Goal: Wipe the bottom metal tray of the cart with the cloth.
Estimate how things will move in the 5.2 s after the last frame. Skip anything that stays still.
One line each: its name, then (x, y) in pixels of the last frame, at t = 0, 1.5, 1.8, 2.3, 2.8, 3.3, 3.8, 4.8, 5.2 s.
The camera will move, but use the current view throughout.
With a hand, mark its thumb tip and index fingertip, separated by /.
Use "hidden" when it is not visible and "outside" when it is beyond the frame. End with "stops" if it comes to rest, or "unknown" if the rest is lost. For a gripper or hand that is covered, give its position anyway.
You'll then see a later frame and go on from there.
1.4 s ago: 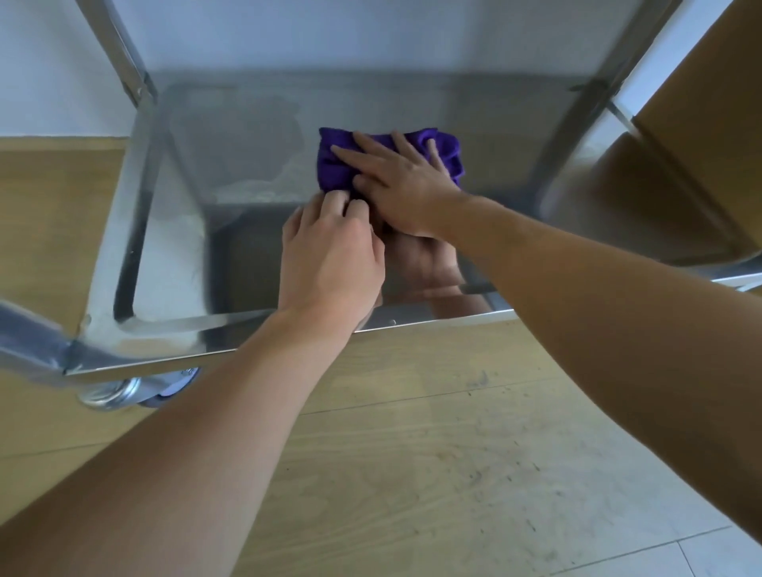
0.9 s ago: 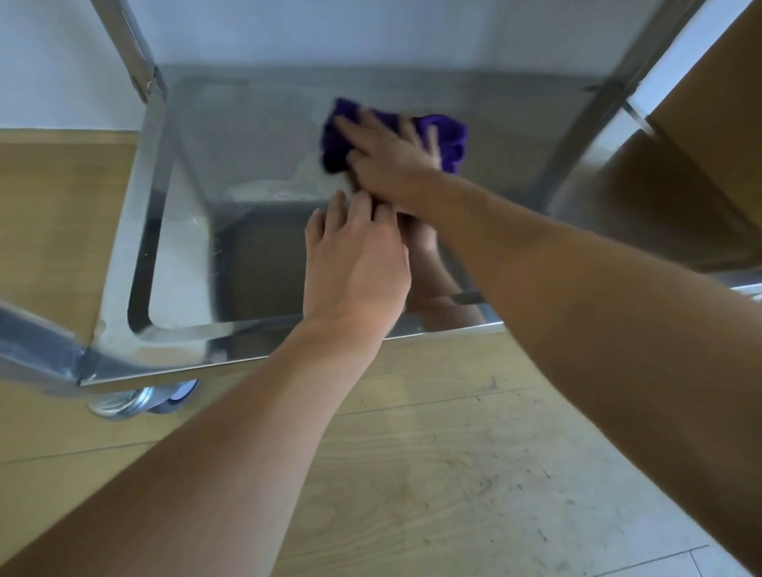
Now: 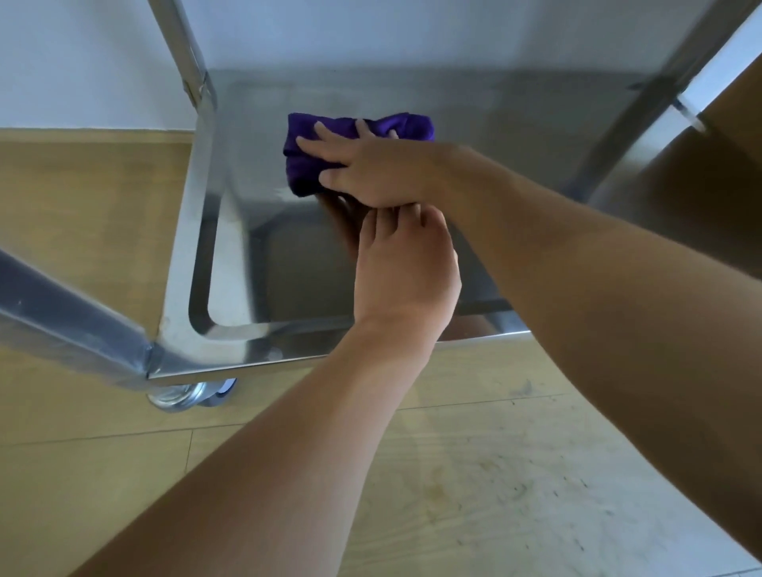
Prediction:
purple cloth: (355, 145) (485, 170) (600, 174) (761, 186) (724, 163) (619, 137) (601, 129) (381, 173) (476, 194)
left hand: (429, 238)/(421, 214) (442, 248)/(436, 231) (583, 241)/(573, 229) (627, 249)/(618, 247) (627, 255)/(620, 250) (633, 255)/(627, 252) (614, 233)/(624, 232) (341, 268)/(343, 245) (453, 276)/(453, 253)
right hand: (328, 169)/(305, 136) (462, 186)/(446, 150) (578, 186)/(565, 153) (713, 190)/(714, 159) (696, 169)/(688, 140) (609, 148)/(599, 118) (577, 137)/(569, 109) (370, 196)/(342, 159) (470, 221)/(444, 180)

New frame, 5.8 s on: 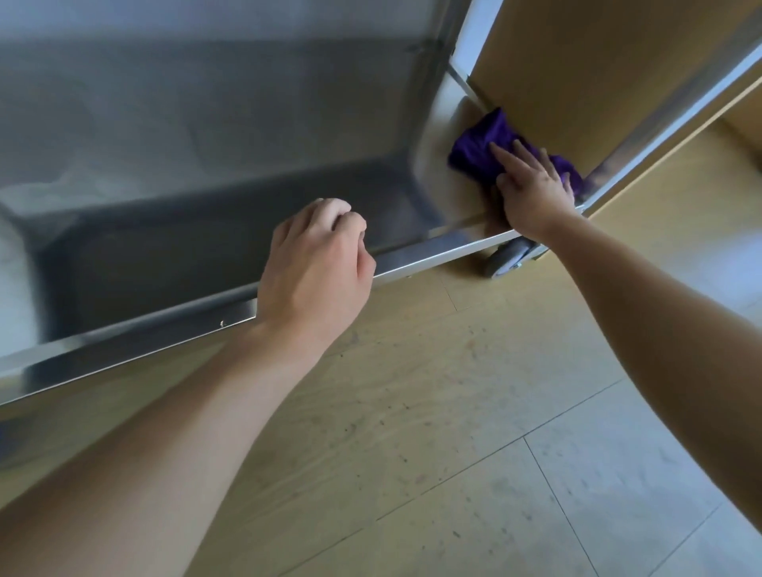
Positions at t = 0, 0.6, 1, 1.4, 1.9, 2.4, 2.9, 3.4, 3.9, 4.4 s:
purple cloth: (512, 161) (393, 164) (147, 184) outside outside (23, 299) (13, 287) (122, 297) (170, 307) (240, 396)
left hand: (347, 245)/(352, 243) (262, 269)/(269, 265) (16, 319)/(39, 316) outside outside outside outside (37, 279)/outside (82, 270)/(58, 269) outside/(16, 364)
right hand: (504, 174)/(494, 145) (375, 183)/(358, 148) (133, 215)/(97, 172) (17, 302)/outside outside (18, 281)/(102, 240) (54, 243)/(78, 209) (173, 250)/(154, 212) (84, 294)/(169, 245) (191, 338)/(253, 325)

